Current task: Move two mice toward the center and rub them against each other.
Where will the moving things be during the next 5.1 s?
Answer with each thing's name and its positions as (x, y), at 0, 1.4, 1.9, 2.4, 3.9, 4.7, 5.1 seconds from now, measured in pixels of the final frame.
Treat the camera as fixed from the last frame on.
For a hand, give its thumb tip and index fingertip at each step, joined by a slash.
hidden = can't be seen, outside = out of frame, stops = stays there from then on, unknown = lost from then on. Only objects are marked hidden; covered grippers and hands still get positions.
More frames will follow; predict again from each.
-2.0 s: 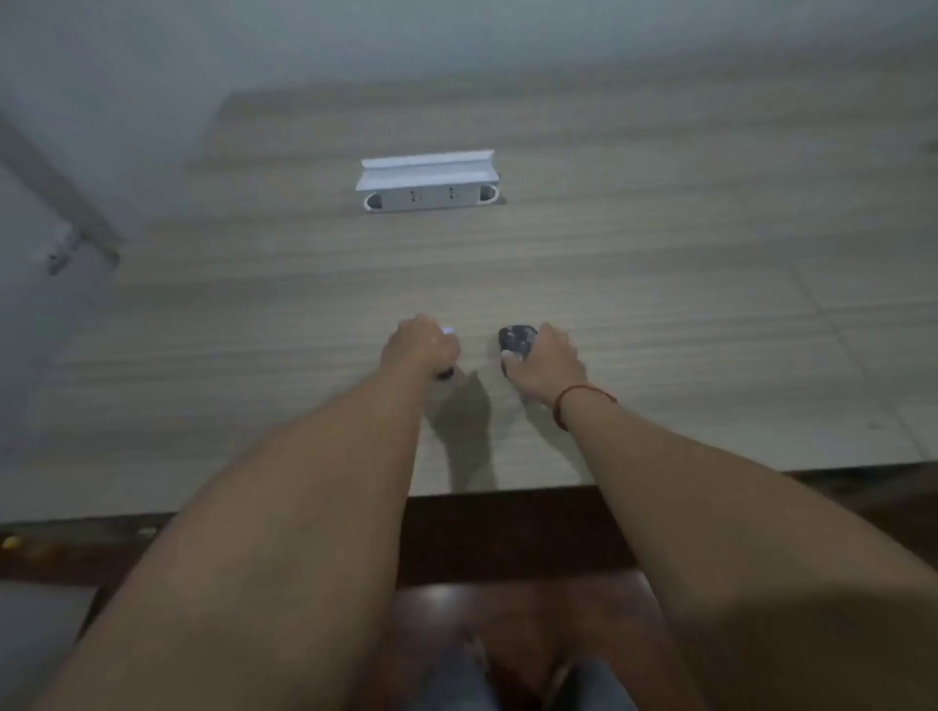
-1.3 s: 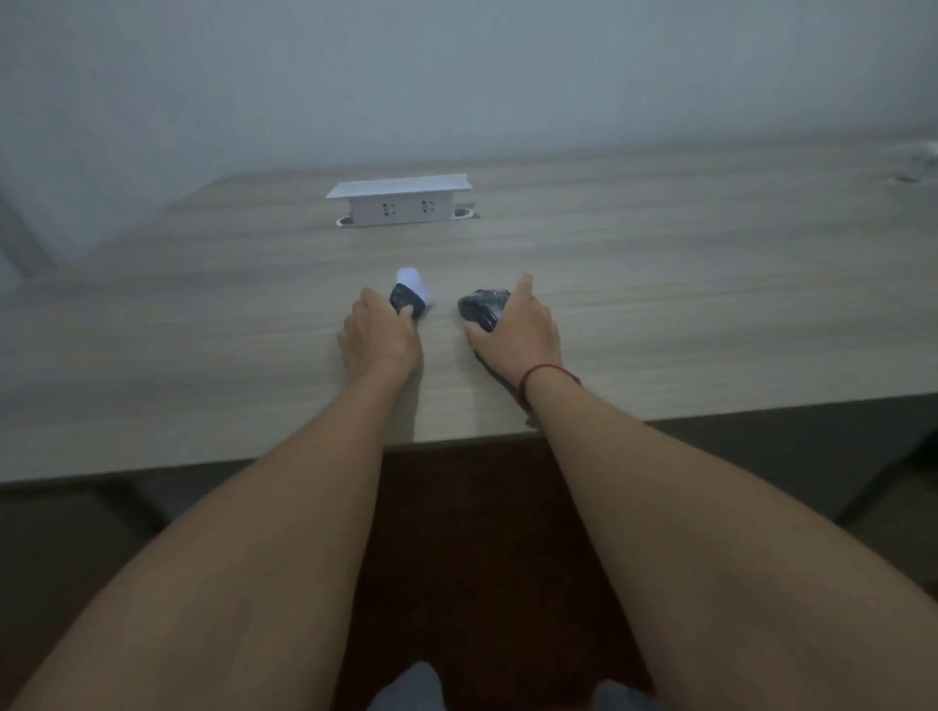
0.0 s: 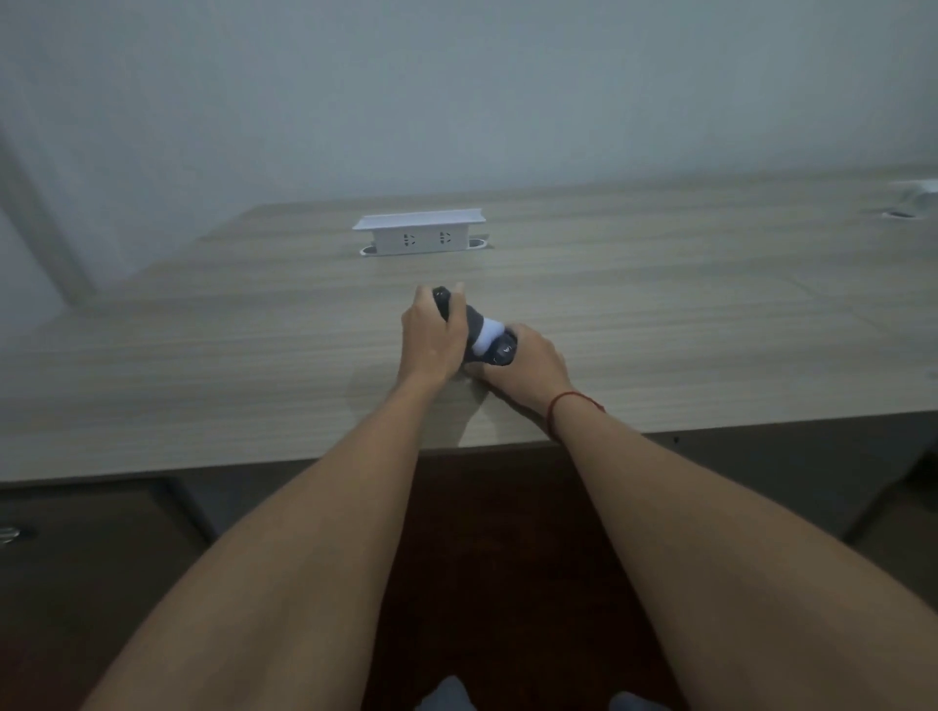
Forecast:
small black-handled brush with white bristles: (469, 323) (441, 334) (465, 341) (469, 357) (437, 334) (423, 335) (421, 333)
black computer mouse: (498, 347) (490, 344) (497, 354) (489, 348) (489, 344) (478, 352) (478, 354)
left hand: (457, 286)/(450, 306) (409, 310)/(404, 321) (444, 318)/(436, 330) (442, 328)/(433, 336) (405, 317)/(404, 322) (396, 311)/(392, 317) (388, 307)/(390, 315)
right hand: (461, 368)/(485, 344) (476, 355)/(489, 340) (501, 324)/(495, 347) (502, 322)/(498, 347) (466, 346)/(497, 334) (468, 377)/(494, 330) (475, 381)/(487, 336)

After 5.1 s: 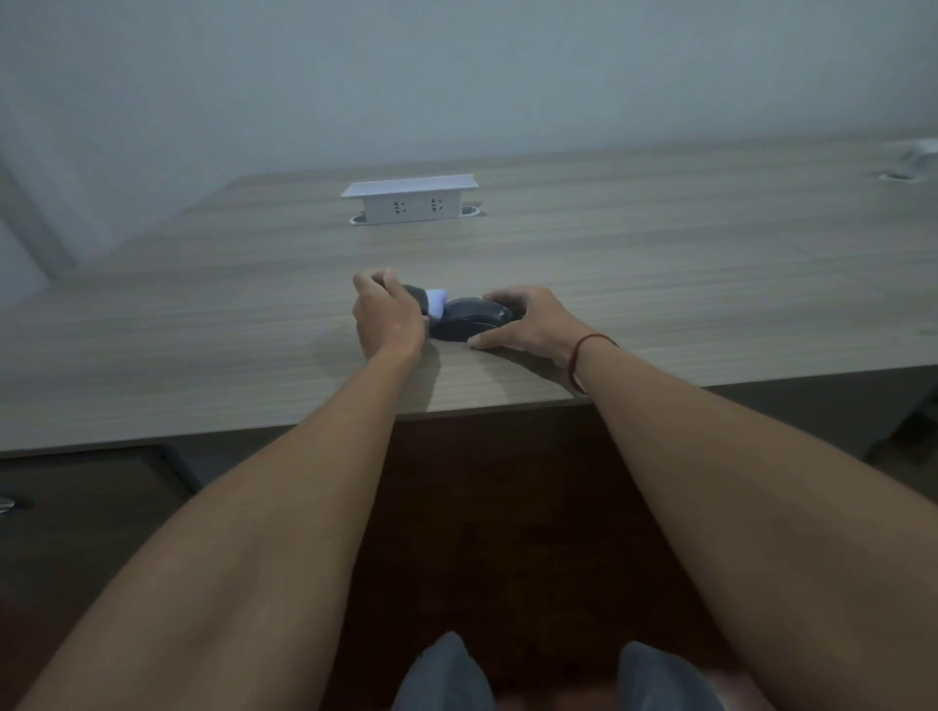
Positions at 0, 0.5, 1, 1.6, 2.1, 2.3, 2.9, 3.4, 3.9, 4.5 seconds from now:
right hand: (469, 345)/(481, 300) (472, 338)/(483, 297) (452, 304)/(489, 293) (476, 291)/(509, 287) (470, 287)/(487, 297) (468, 290)/(482, 289) (467, 297)/(477, 284) (459, 297)/(476, 282) (432, 335)/(477, 286) (439, 335)/(473, 284)

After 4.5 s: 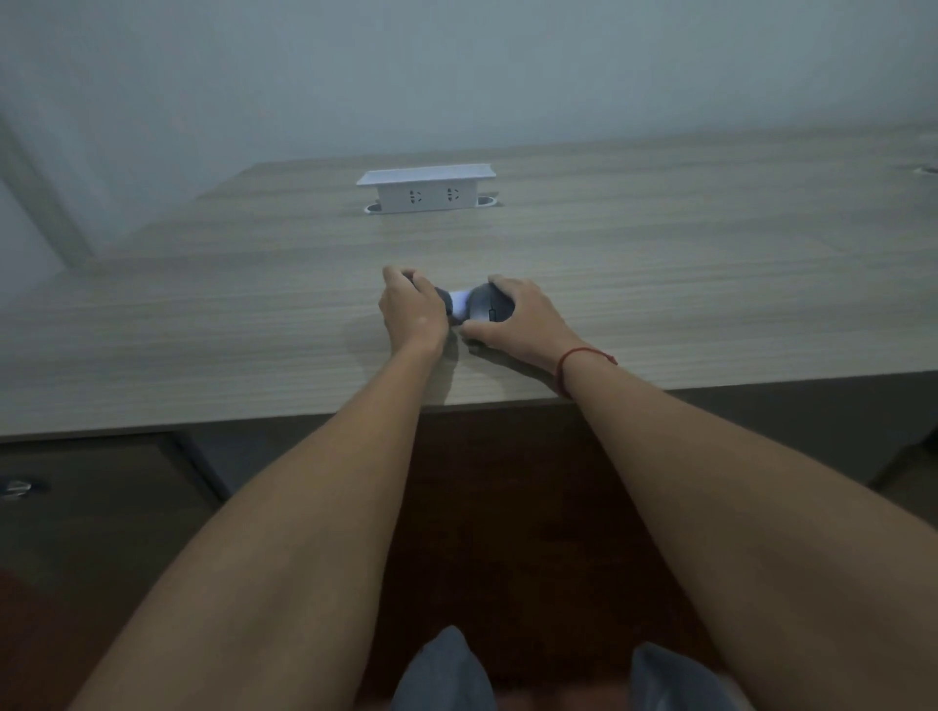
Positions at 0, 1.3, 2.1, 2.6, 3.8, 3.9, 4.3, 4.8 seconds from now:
small black-handled brush with white bristles: (443, 301) (450, 284) (432, 281) (451, 288) (469, 306) stops
black computer mouse: (490, 305) (496, 310) (496, 309) (502, 308) (516, 307) stops
left hand: (410, 269)/(409, 274) (426, 253)/(428, 262) (408, 259)/(408, 269) (424, 260)/(422, 270) (449, 251)/(459, 290) (442, 255)/(457, 291) (439, 271)/(458, 294) (475, 276)/(466, 308)
right hand: (458, 327)/(493, 275) (473, 331)/(522, 268) (474, 329)/(515, 268) (487, 294)/(513, 262) (516, 283)/(523, 280) stops

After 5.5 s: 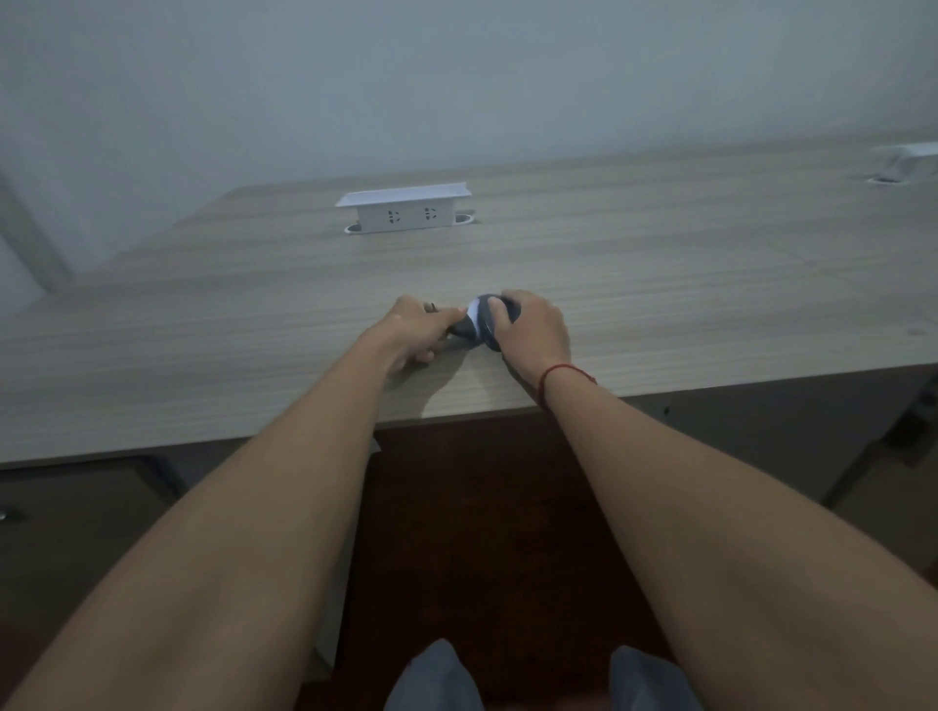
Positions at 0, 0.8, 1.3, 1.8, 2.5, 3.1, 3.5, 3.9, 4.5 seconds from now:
small black-handled brush with white bristles: (456, 324) (449, 322) (429, 314) (428, 321) (435, 339) (440, 335) (434, 327) (454, 333) (442, 293)
left hand: (463, 309)/(454, 326) (450, 308)/(448, 325) (422, 301)/(424, 317) (423, 308)/(419, 321) (439, 324)/(431, 339) (439, 320)/(431, 330) (434, 310)/(429, 324) (452, 318)/(450, 335) (445, 275)/(443, 295)
right hand: (495, 297)/(501, 296) (485, 300)/(492, 298) (470, 343)/(494, 299) (468, 311)/(510, 309) (483, 327)/(499, 291) (504, 294)/(517, 292) (476, 314)/(495, 295) (495, 313)/(493, 336) (456, 343)/(492, 318)

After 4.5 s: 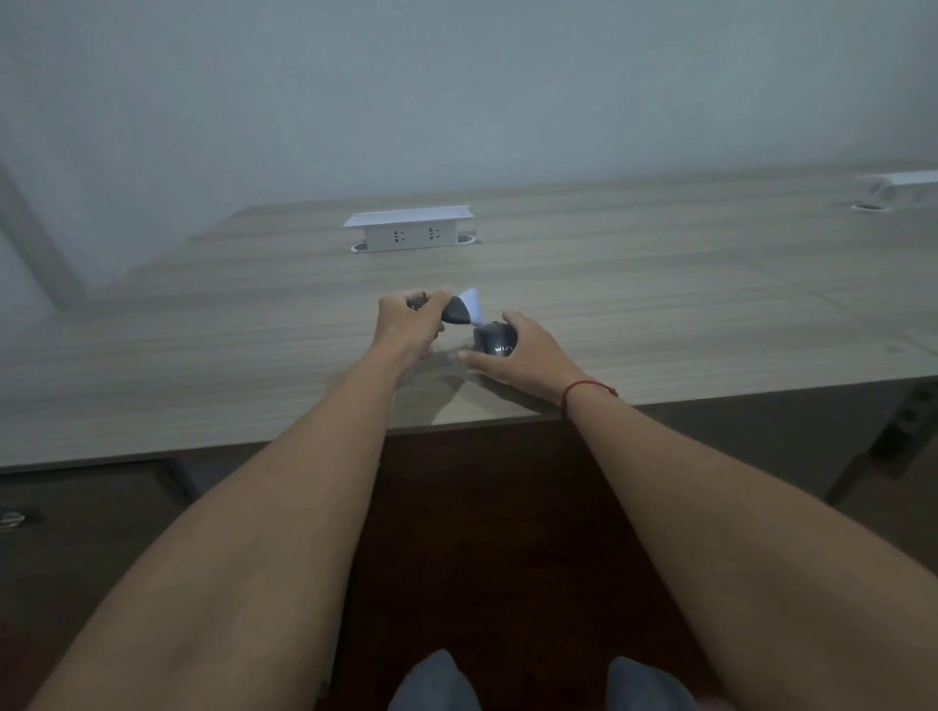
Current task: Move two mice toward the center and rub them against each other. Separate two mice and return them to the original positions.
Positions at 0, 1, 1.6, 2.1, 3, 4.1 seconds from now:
small black-handled brush with white bristles: (447, 308) (469, 332) (476, 305) (460, 332) (439, 332) (431, 310)
black computer mouse: (495, 340) (504, 339) (496, 338) (500, 338) (494, 339) (502, 305)
left hand: (450, 291)/(448, 310) (462, 314)/(456, 327) (471, 293)/(471, 310) (451, 319)/(451, 335) (439, 328)/(429, 344) (443, 304)/(416, 317)
right hand: (460, 355)/(493, 332) (474, 363)/(496, 337) (473, 359)/(494, 323) (476, 358)/(500, 324) (475, 361)/(506, 310) (486, 318)/(507, 288)

